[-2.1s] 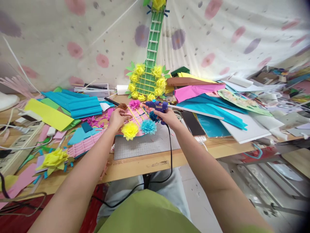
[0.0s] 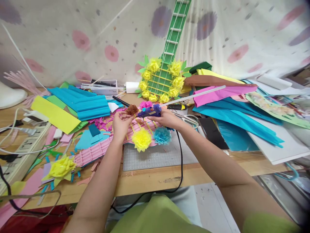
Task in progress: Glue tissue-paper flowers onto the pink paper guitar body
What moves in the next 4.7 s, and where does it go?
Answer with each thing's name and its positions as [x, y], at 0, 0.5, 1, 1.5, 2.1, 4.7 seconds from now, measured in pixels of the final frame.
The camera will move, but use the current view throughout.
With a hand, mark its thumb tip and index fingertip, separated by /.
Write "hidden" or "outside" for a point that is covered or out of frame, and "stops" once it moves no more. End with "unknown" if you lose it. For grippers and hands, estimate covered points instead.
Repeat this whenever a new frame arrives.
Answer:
blue hot glue gun: [152, 112] [150, 112] [174, 102] [180, 113] [178, 114] [178, 114]
left hand: [134, 117]/[126, 113] [134, 118]/[126, 114] [126, 117]/[119, 114] [118, 113]/[112, 111] [127, 103]/[119, 101] [130, 114]/[127, 107]
right hand: [147, 119]/[150, 117] [145, 118]/[146, 115] [168, 106]/[168, 105] [176, 116]/[179, 119] [179, 127]/[186, 129] [135, 117]/[137, 111]

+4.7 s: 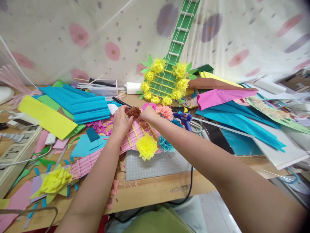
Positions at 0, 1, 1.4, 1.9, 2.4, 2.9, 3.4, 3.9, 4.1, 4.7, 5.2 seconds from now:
blue hot glue gun: [185, 118] [185, 118] [185, 118] [185, 118] [185, 118] [185, 118] [184, 118] [184, 106] [184, 99] [154, 112] [154, 112]
left hand: [132, 117]/[130, 110] [133, 118]/[132, 109] [133, 118]/[133, 109] [134, 118]/[133, 109] [130, 118]/[130, 107] [140, 119]/[139, 117] [141, 123]/[140, 123] [132, 116]/[127, 114] [132, 116]/[128, 115] [134, 117]/[131, 117] [134, 118]/[132, 118]

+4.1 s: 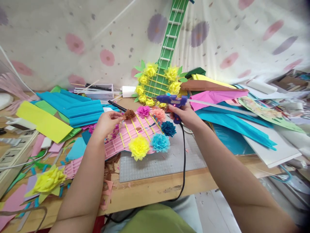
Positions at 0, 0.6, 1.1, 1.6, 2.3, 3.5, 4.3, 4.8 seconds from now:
blue hot glue gun: [173, 102] [146, 115] [146, 114] [150, 111] [175, 118] [179, 119] stops
left hand: [125, 118]/[122, 117] [127, 120]/[124, 120] [127, 121]/[125, 120] [131, 122]/[127, 122] [134, 116]/[125, 105] [140, 122]/[141, 109] [133, 108]/[133, 104] [136, 115]/[135, 115]
right hand: [168, 106]/[168, 111] [142, 120]/[147, 123] [141, 120]/[147, 123] [146, 116]/[152, 120] [169, 121]/[173, 125] [142, 120]/[145, 112] [145, 114]/[147, 109] [143, 110]/[145, 106]

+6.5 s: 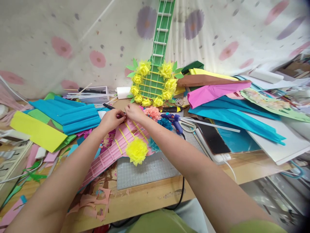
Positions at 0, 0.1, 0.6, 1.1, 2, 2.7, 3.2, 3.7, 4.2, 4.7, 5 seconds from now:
blue hot glue gun: [174, 120] [174, 120] [174, 120] [174, 120] [173, 120] [173, 120] [173, 118] [144, 113] [138, 113] [148, 121] [145, 121]
left hand: [125, 118]/[125, 119] [125, 118]/[125, 118] [119, 116]/[119, 114] [133, 133]/[133, 131] [131, 131]/[129, 131] [131, 133]/[135, 133] [126, 129]/[127, 129] [128, 127]/[129, 129] [134, 127]/[131, 126] [128, 126]/[125, 128] [127, 126]/[124, 128]

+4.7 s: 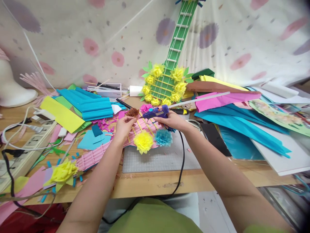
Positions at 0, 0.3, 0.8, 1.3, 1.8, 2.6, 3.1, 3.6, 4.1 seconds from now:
blue hot glue gun: [158, 113] [156, 114] [155, 113] [156, 113] [154, 113] [162, 107] [179, 114] [179, 117] [179, 117]
left hand: [139, 118]/[136, 120] [138, 118]/[135, 120] [139, 118]/[135, 120] [139, 118]/[135, 120] [138, 119]/[135, 120] [136, 119]/[134, 120] [125, 113]/[122, 114] [125, 117]/[119, 116] [125, 117]/[121, 113]
right hand: [153, 118]/[160, 122] [151, 120]/[159, 125] [151, 119]/[158, 123] [151, 119]/[157, 123] [150, 119]/[156, 123] [158, 111]/[161, 115] [174, 117]/[178, 119] [179, 125]/[187, 127] [125, 117]/[129, 117]

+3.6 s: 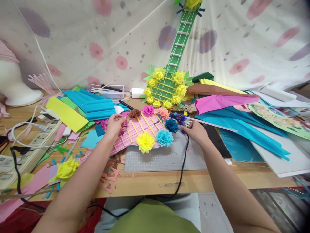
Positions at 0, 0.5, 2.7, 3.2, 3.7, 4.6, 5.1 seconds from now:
pink paper guitar with flowers: [140, 128] [140, 128] [140, 128] [140, 128] [140, 128] [140, 128] [134, 120]
left hand: [128, 117]/[121, 117] [128, 118]/[123, 114] [135, 116]/[134, 107] [138, 116]/[138, 106] [133, 116]/[134, 103] [132, 112]/[128, 110] unknown
right hand: [180, 126]/[187, 128] [127, 118]/[131, 117] unknown

